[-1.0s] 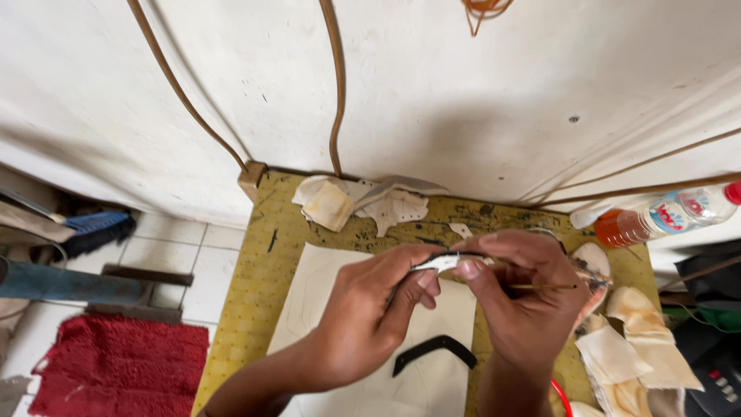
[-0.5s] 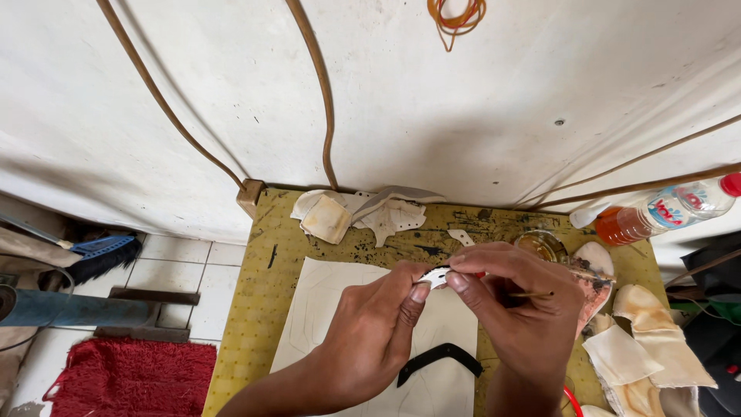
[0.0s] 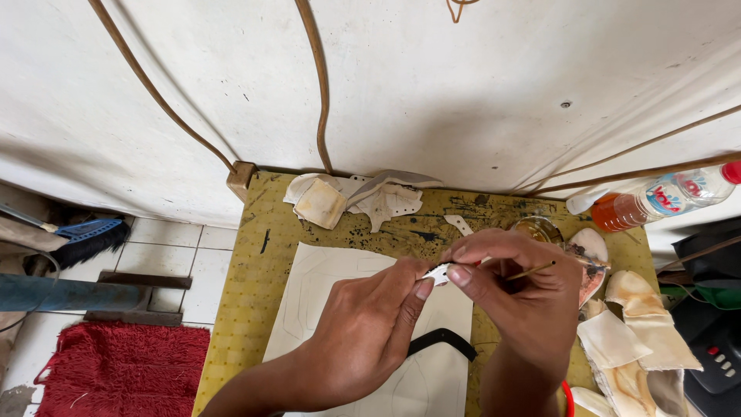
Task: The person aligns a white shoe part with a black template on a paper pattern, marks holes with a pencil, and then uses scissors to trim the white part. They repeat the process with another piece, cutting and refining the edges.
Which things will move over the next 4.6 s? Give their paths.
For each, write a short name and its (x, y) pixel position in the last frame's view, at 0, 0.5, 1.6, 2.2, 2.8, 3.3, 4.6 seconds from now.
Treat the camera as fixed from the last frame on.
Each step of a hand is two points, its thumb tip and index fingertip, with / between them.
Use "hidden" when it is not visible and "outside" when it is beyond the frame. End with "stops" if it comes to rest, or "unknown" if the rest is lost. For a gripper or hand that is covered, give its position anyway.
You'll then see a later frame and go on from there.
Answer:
white perforated shoe strip with black backing: (439, 275) (446, 274) (444, 284) (442, 284) (436, 285) (436, 288) (471, 261)
thin wooden stick tool: (529, 272) (560, 274) (567, 291) (560, 289) (539, 295) (536, 294) (651, 305)
left hand: (421, 289)/(431, 278) (421, 290)/(419, 299) (415, 302)/(422, 300) (415, 300)/(422, 293) (420, 300)/(418, 302) (423, 303)/(418, 310) (406, 276)/(407, 267)
right hand: (452, 267)/(463, 259) (468, 258)/(483, 251) (469, 272)/(478, 261) (469, 272)/(476, 266) (453, 276)/(453, 274) (447, 283)/(456, 269) (565, 243)/(576, 243)

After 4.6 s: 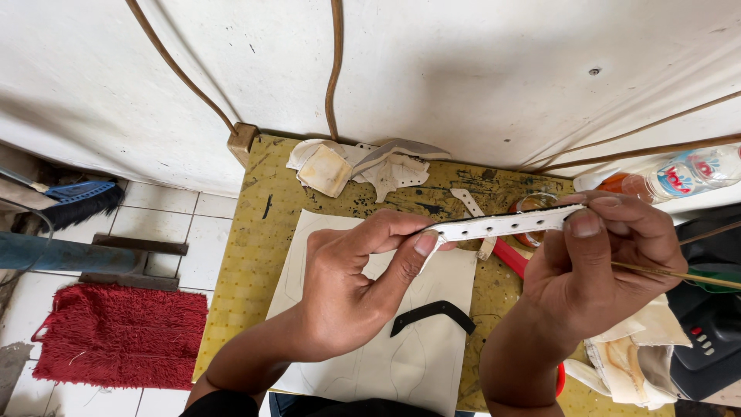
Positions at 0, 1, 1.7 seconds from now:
white perforated shoe strip with black backing: (492, 226) (466, 264) (448, 263)
thin wooden stick tool: (677, 275) hidden (542, 281)
left hand: (427, 238)/(427, 229) (427, 257)/(429, 264) (434, 267)/(434, 262)
right hand: (591, 211)/(602, 212) (502, 263)/(503, 232) (460, 260)/(464, 264)

